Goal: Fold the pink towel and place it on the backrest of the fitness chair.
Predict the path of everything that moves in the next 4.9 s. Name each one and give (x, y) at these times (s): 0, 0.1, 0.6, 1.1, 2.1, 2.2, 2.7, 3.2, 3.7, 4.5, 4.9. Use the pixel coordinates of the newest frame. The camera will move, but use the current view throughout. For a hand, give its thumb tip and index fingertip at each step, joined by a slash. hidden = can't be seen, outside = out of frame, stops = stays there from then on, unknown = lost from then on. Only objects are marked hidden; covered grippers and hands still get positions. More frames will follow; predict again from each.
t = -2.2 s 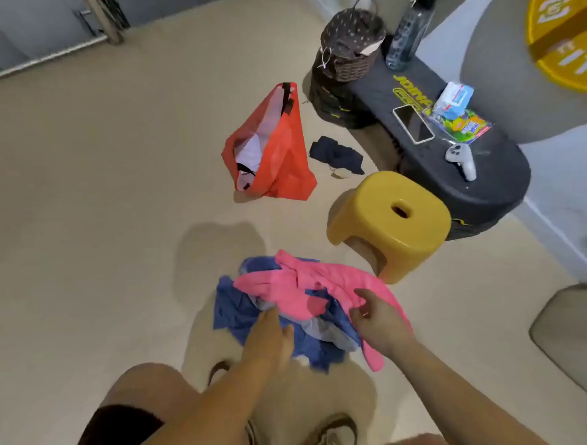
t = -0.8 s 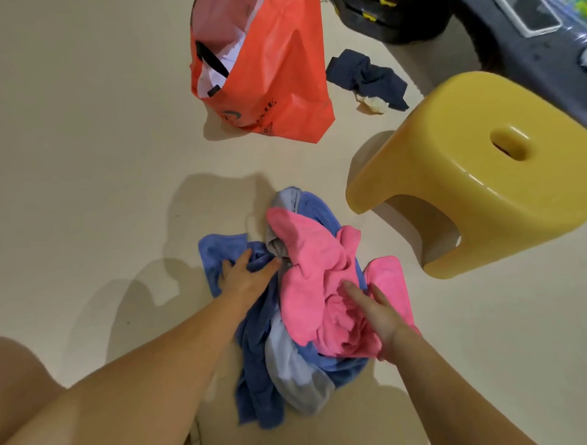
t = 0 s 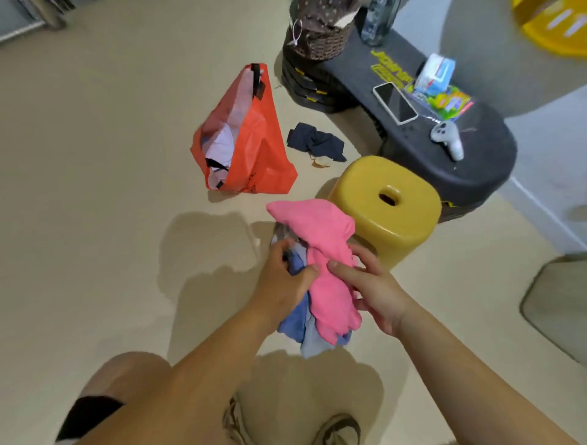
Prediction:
pink towel: (316, 234) (359, 204) hidden hidden hidden hidden hidden hidden hidden hidden hidden
bundle of blue and grey towels: (301, 298) (318, 308) hidden hidden hidden hidden hidden hidden hidden hidden hidden
left hand: (316, 268)/(307, 249) (347, 269)/(329, 247) unknown
right hand: (331, 268)/(336, 248) (366, 268)/(371, 240) unknown

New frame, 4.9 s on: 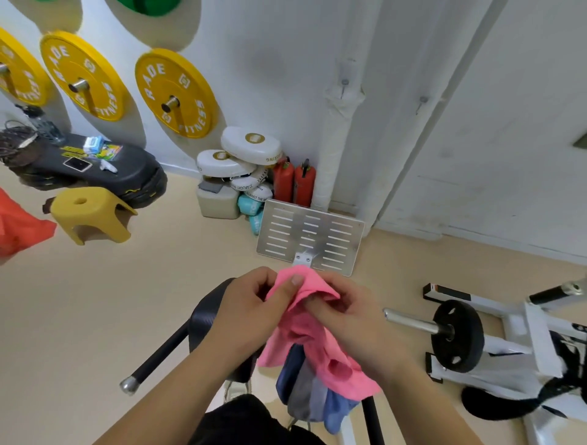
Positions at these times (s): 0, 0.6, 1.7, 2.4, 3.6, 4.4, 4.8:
pink towel: (298, 317) (212, 321) outside outside outside outside outside
left hand: (298, 275)/(279, 299) (195, 250)/(202, 264) (189, 417)/(205, 416) outside (200, 431)/outside outside outside
right hand: (308, 295)/(298, 278) (284, 295)/(242, 302) (312, 405)/(318, 364) (413, 425)/(390, 431) outside outside outside

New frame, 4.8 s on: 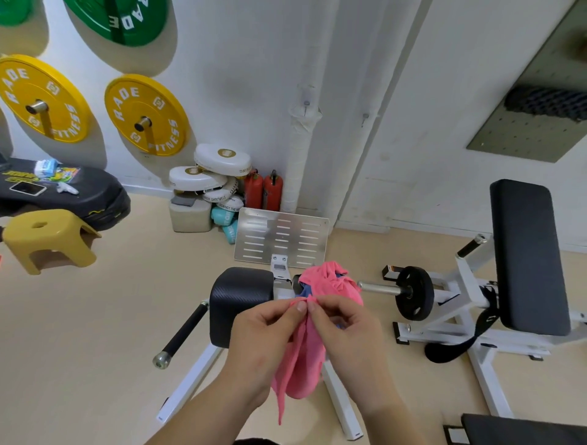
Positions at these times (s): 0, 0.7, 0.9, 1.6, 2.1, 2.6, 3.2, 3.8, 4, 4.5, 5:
pink towel: (301, 353) (305, 366) (299, 365) (311, 360) (346, 327) (357, 338) (331, 321) (330, 314) (331, 307) (339, 314) (343, 298)
left hand: (302, 307)/(311, 301) (305, 308)/(315, 295) (311, 312)/(312, 297) (301, 325)/(320, 309) (287, 353)/(291, 353) (277, 343)/(286, 330) (270, 336)/(276, 325) (255, 317)/(273, 311) (273, 286)/(269, 302) (274, 297)/(278, 297) (267, 277)/(280, 274)
right hand: (311, 306)/(306, 302) (312, 312)/(299, 301) (320, 319)/(293, 301) (330, 293)/(327, 303) (397, 268)/(393, 278) (409, 270)/(402, 277) (395, 267)/(389, 272) (407, 288)/(398, 287) (415, 283)/(405, 285) (422, 287)/(416, 287) (441, 265)/(435, 261)

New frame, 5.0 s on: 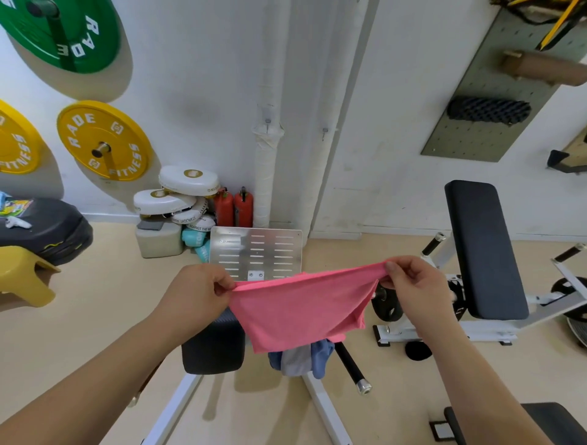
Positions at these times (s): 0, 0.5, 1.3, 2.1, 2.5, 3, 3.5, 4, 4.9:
pink towel: (305, 307) (308, 294) (297, 304) (296, 332) (295, 332) (288, 347) (288, 361) (279, 331) (298, 287)
left hand: (229, 295)/(239, 291) (232, 272)/(245, 267) (231, 271)/(235, 267) (233, 307)/(234, 302) (235, 296)/(239, 301) (292, 307)/(300, 302) (280, 316)/(301, 289) (275, 294)/(280, 292) (253, 256)/(264, 252)
right hand: (393, 266)/(387, 263) (404, 255)/(398, 254) (377, 261)/(373, 264) (375, 284)/(371, 289) (367, 291)/(363, 290) (300, 309)/(296, 311) (299, 306)/(298, 306) (290, 280)/(280, 295) (330, 244)/(331, 253)

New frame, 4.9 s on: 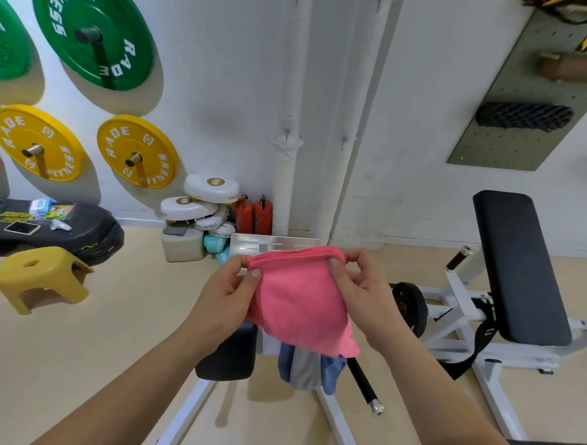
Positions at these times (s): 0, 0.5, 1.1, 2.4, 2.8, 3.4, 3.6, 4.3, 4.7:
pink towel: (299, 298) (262, 330) (225, 301) (220, 317) (220, 316) (219, 315) (218, 311) (220, 308) (220, 306)
left hand: (256, 265)/(267, 262) (228, 300)/(235, 303) (211, 274)/(212, 275) (190, 358)/(197, 352) (191, 347)/(193, 348) (193, 356)/(192, 361) (200, 338)/(196, 338) (207, 335)/(198, 337) (209, 334)/(202, 337)
right hand: (333, 255)/(334, 266) (287, 291)/(289, 309) (250, 273)/(250, 275) (228, 339)/(230, 323) (228, 334)/(229, 324) (231, 327)/(229, 324) (229, 323)/(230, 323) (225, 330)/(218, 315) (221, 321)/(215, 311)

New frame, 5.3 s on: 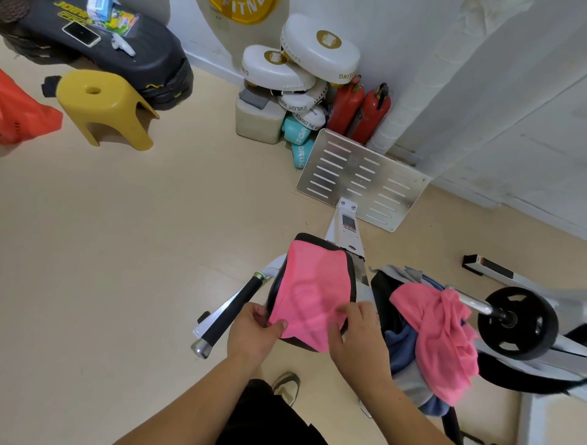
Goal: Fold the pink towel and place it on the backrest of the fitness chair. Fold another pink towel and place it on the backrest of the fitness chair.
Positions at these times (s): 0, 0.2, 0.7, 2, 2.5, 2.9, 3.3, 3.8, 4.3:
pink towel: (312, 294) (314, 296) (316, 321) (329, 288) (329, 291) (329, 287) (335, 292) (355, 317) (355, 317)
pink towel: (440, 337) (440, 337) (440, 337) (440, 337) (440, 337) (440, 337) (440, 337) (441, 337) (463, 353)
left hand: (286, 323)/(268, 318) (291, 330)/(276, 335) (278, 331)/(270, 344) (310, 265)/(303, 266) (301, 269)/(302, 250) (326, 306)/(341, 283) (356, 309)/(362, 289) (444, 340)/(434, 341) (573, 367)/(569, 377)
right hand: (334, 324)/(335, 317) (335, 331)/(341, 329) (325, 353)/(324, 360) (350, 280)/(354, 298) (347, 296)/(347, 303) (352, 300)/(350, 310) (425, 324)/(421, 333) (478, 392)/(472, 363) (494, 375)/(480, 370)

